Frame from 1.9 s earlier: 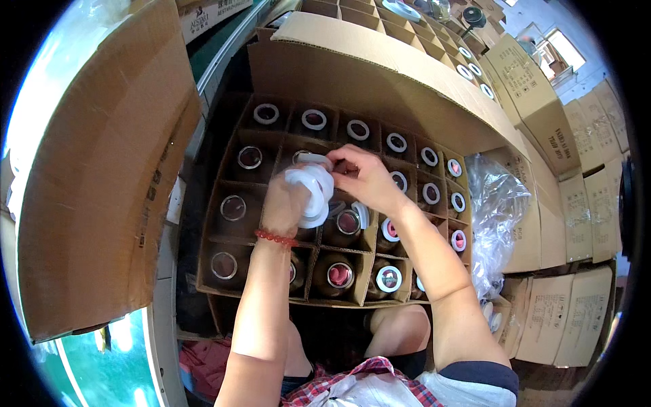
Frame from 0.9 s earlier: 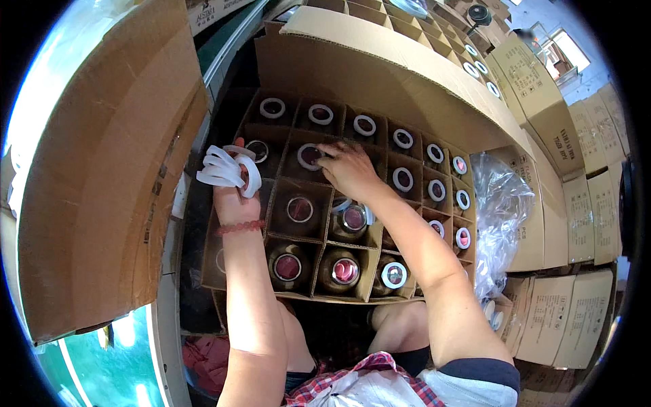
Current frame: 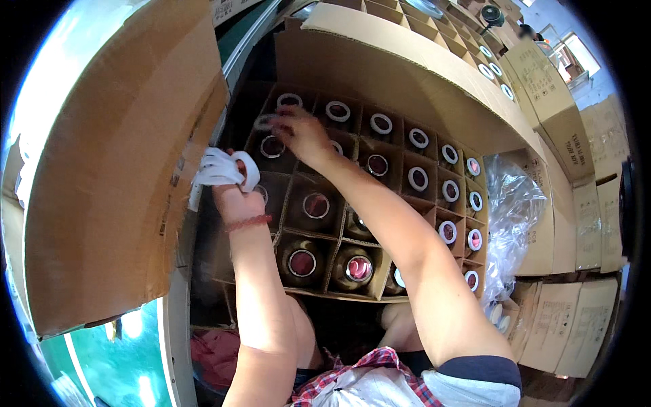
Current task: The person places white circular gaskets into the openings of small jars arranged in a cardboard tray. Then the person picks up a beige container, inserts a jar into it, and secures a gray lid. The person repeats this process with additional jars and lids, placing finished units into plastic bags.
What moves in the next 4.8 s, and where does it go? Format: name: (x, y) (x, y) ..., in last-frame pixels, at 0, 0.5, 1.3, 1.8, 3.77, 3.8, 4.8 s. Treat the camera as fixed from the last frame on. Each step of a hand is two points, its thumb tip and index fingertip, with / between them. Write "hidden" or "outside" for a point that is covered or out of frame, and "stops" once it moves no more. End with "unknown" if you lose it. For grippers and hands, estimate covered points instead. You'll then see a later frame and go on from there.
bunch of white gaskets: (227, 169) (230, 168) (262, 161) (236, 165) (362, 223) (363, 224) (317, 187)
white ring gasket: (267, 122) (271, 143) (268, 144) stops
white ring gasket: (381, 208) (381, 208) (381, 208) (381, 208) (381, 208) (381, 208) (367, 260)
left hand: (218, 155)/(224, 151) (215, 154)/(226, 145) (249, 145)/(265, 141) (220, 153)/(231, 147) (350, 218)/(355, 208) (352, 218)/(355, 209) (321, 175)/(327, 165)
right hand: (276, 133)/(272, 124) (293, 153)/(283, 143) (359, 173)/(351, 159) (382, 154)/(384, 146) (392, 176)/(393, 169) (389, 185)/(392, 177) (380, 248)/(376, 238)

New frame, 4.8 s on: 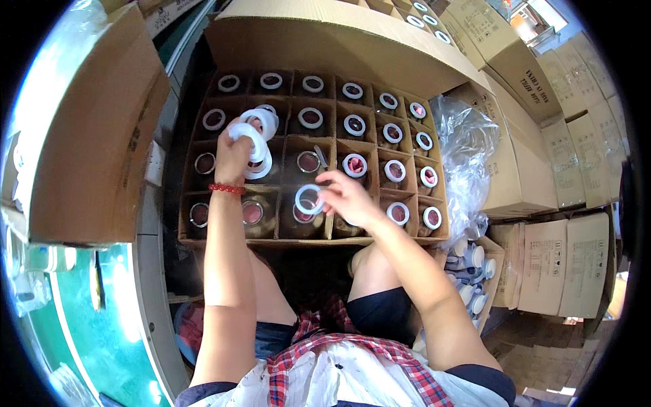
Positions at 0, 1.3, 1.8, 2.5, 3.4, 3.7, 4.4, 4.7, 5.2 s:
bunch of white gaskets: (254, 140) (229, 266) (224, 271) (223, 269) (222, 274) (223, 271) (212, 256) (203, 267) (252, 244)
white ring gasket: (309, 199) (301, 207) (307, 207) (303, 210) (301, 214) (300, 216) (302, 224) stops
white ring gasket: hidden hidden hidden hidden hidden hidden (229, 253) (250, 213) (250, 207)
left hand: (256, 129)/(260, 121) (220, 256)/(226, 247) (215, 259)/(222, 248) (214, 257)/(221, 245) (212, 260)/(222, 249) (211, 257)/(222, 247) (200, 244)/(211, 234) (195, 250)/(203, 245) (241, 242)/(251, 215)
right hand: (324, 189)/(319, 181) (311, 218)/(303, 212) (317, 217)/(311, 212) (308, 214)/(298, 203) (302, 217)/(296, 210) (304, 218)/(300, 211) (251, 246)/(245, 238) (254, 199)/(260, 196) (259, 202)/(262, 187)

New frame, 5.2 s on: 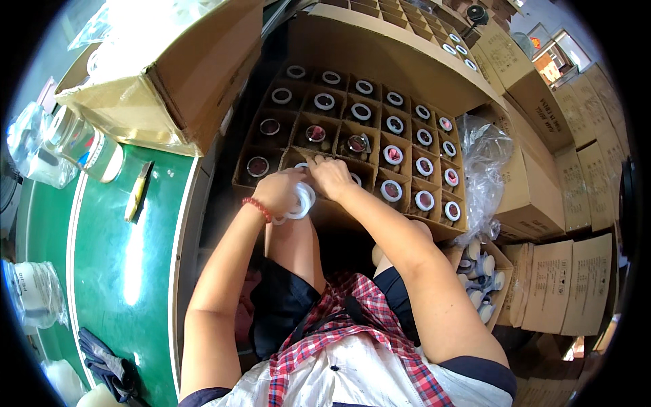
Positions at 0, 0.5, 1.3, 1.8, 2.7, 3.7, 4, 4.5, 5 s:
bunch of white gaskets: (298, 201) (295, 205) (299, 204) (300, 203) (301, 203) (294, 201) (283, 194) (256, 200) (256, 200)
white ring gasket: (366, 143) (363, 141) (352, 142) stops
white ring gasket: hidden hidden hidden hidden hidden hidden hidden (297, 164) (318, 123)
left hand: (289, 197)/(302, 177) (287, 199)/(304, 180) (289, 200)/(307, 183) (291, 199)/(307, 182) (292, 198)/(304, 181) (285, 197)/(293, 178) (280, 190)/(283, 172) (264, 168)/(272, 164) (261, 173)/(265, 176)
right hand: (308, 172)/(311, 161) (369, 147)/(365, 127) (356, 146)/(360, 143) (361, 157)/(358, 151) (362, 152)/(354, 141) (311, 171)/(306, 162) (319, 175)/(315, 159) (303, 183)/(307, 175) (323, 137)/(322, 131)

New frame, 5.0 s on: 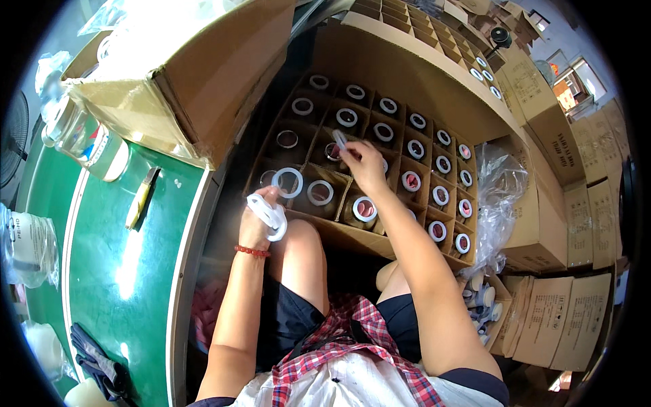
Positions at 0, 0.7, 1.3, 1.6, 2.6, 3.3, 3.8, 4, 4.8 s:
bunch of white gaskets: (267, 216) (259, 195) (269, 198) (265, 193) (262, 260) (264, 248) (275, 194) stops
white ring gasket: (287, 182) (274, 181) stops
white ring gasket: hidden hidden hidden hidden hidden (293, 122) (289, 141) stops
left hand: (275, 189)/(279, 191) (257, 188)/(258, 178) (263, 191)/(268, 175) (258, 187)/(264, 169) (257, 253)/(274, 241) (267, 238)/(268, 229) (267, 192)/(269, 180) stops
right hand: (343, 156)/(342, 149) (347, 164)/(340, 155) (340, 164)/(333, 153) (307, 176)/(304, 166) (277, 252)/(272, 245) (305, 138)/(305, 133) (300, 151)/(294, 144) (297, 151)/(288, 141) (302, 155)/(294, 146)

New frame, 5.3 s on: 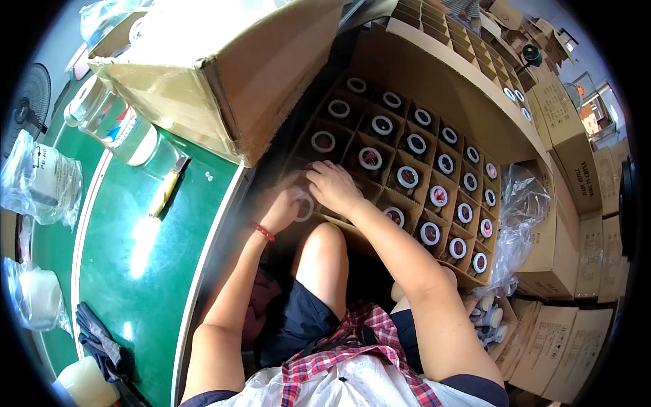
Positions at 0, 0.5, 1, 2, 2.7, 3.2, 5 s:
bunch of white gaskets: (302, 206) (301, 210) (300, 209) (246, 272) hidden hidden hidden
left hand: (296, 201)/(304, 188) (295, 203)/(300, 186) (293, 203)/(296, 192) (240, 257)/(248, 227) (191, 13)/outside (187, 21)/(190, 21) (413, 317)/(409, 315)
right hand: (312, 184)/(308, 175) (318, 187)/(316, 180) (318, 197)/(314, 191) (313, 196)/(302, 187) (292, 195)/(288, 189) (285, 197)/(282, 180) (419, 365)/(432, 347)

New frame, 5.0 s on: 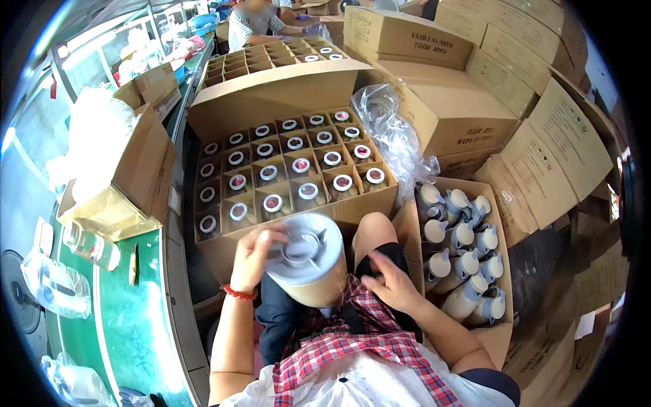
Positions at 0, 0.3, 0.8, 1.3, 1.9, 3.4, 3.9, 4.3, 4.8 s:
beige container: (312, 277) (316, 271) (319, 273) (317, 249) stops
gray round lid: (302, 245) (305, 226) (297, 212) (313, 190) (295, 172) (242, 182) (249, 160) (229, 175) (241, 170)
silvery glass jar: (374, 178) (374, 178) (374, 178) (374, 178) (374, 178) (369, 179) (299, 141) (273, 167) (299, 187)
left hand: (270, 233)/(286, 239) (274, 218)/(293, 217) (273, 208)/(303, 211) (279, 199)/(288, 178) (282, 190)/(280, 185) (255, 195)/(269, 197) (265, 167)/(289, 164) (246, 173)/(272, 160) (265, 172)/(287, 169)
right hand: (369, 277)/(370, 257) (306, 233)/(306, 227) (305, 208)/(302, 216) (323, 185)/(310, 193) (316, 163)/(302, 167) (370, 187)/(372, 181) (316, 158)/(315, 149) (293, 192)/(276, 174) (302, 153)/(300, 168)

